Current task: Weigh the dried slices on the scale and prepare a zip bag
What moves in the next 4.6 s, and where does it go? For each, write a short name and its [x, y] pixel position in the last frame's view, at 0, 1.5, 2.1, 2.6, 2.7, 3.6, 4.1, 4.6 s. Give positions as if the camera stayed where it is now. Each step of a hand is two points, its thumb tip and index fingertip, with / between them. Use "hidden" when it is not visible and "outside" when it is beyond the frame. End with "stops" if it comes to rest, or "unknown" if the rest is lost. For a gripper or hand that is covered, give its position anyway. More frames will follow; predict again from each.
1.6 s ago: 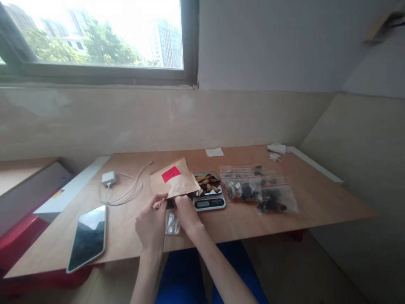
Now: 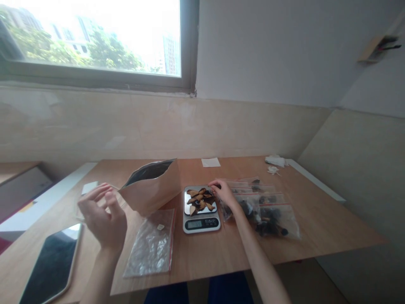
handful of dried slices: [211, 188] [210, 183] [198, 184] [196, 183] [197, 183] [201, 184] [197, 189] [199, 196]
left hand: [110, 193]/[108, 184] [160, 226]/[162, 227] stops
right hand: [210, 185]/[209, 184] [209, 181]/[210, 174] [196, 179]/[198, 179] [189, 180]/[194, 187] [189, 183]/[194, 187] [202, 185]/[196, 183] [197, 187]/[191, 190] [196, 198]/[198, 195]

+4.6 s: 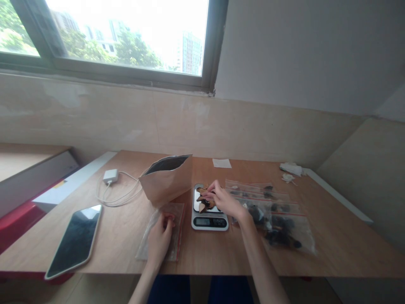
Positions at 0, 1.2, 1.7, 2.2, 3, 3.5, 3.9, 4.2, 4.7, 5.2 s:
empty clear zip bag: [161, 231] [161, 231] [161, 231] [161, 232] [189, 236] [182, 237] [183, 226] [181, 210] stops
left hand: [170, 219]/[172, 219] [170, 218]/[173, 219] [171, 219]/[173, 219] [181, 222]/[178, 228] [180, 228]/[178, 239] [176, 222]/[177, 228] [176, 212]/[181, 213] [166, 197]/[173, 198] stops
right hand: [207, 195]/[210, 193] [216, 208]/[212, 203] [225, 209]/[220, 207] [218, 239]/[211, 238] [203, 234]/[202, 243] [220, 227]/[214, 226] [201, 243]/[194, 249] [218, 233]/[212, 225] [221, 211]/[213, 205] [234, 229]/[228, 226]

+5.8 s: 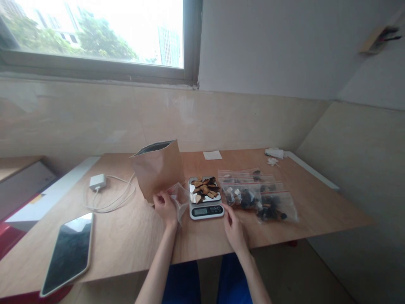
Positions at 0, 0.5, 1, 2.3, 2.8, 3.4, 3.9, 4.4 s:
empty clear zip bag: [178, 201] [177, 201] [177, 200] [177, 204] [178, 203] [178, 205] [175, 226] [169, 227]
zip bag of dark slices: [277, 208] [277, 208] [277, 208] [277, 208] [277, 208] [278, 197] stops
left hand: [162, 191]/[165, 196] [161, 191]/[165, 195] [162, 190]/[164, 195] [161, 193]/[162, 192] [162, 193]/[165, 192] [161, 194]/[166, 195] [170, 198]/[168, 196] [139, 152]/[140, 153]
right hand: [226, 213]/[220, 204] [217, 206]/[210, 196] [216, 202]/[209, 192] [194, 234]/[185, 234] [236, 201]/[234, 191] [239, 192]/[238, 184] [240, 194]/[236, 187] [241, 198]/[234, 192]

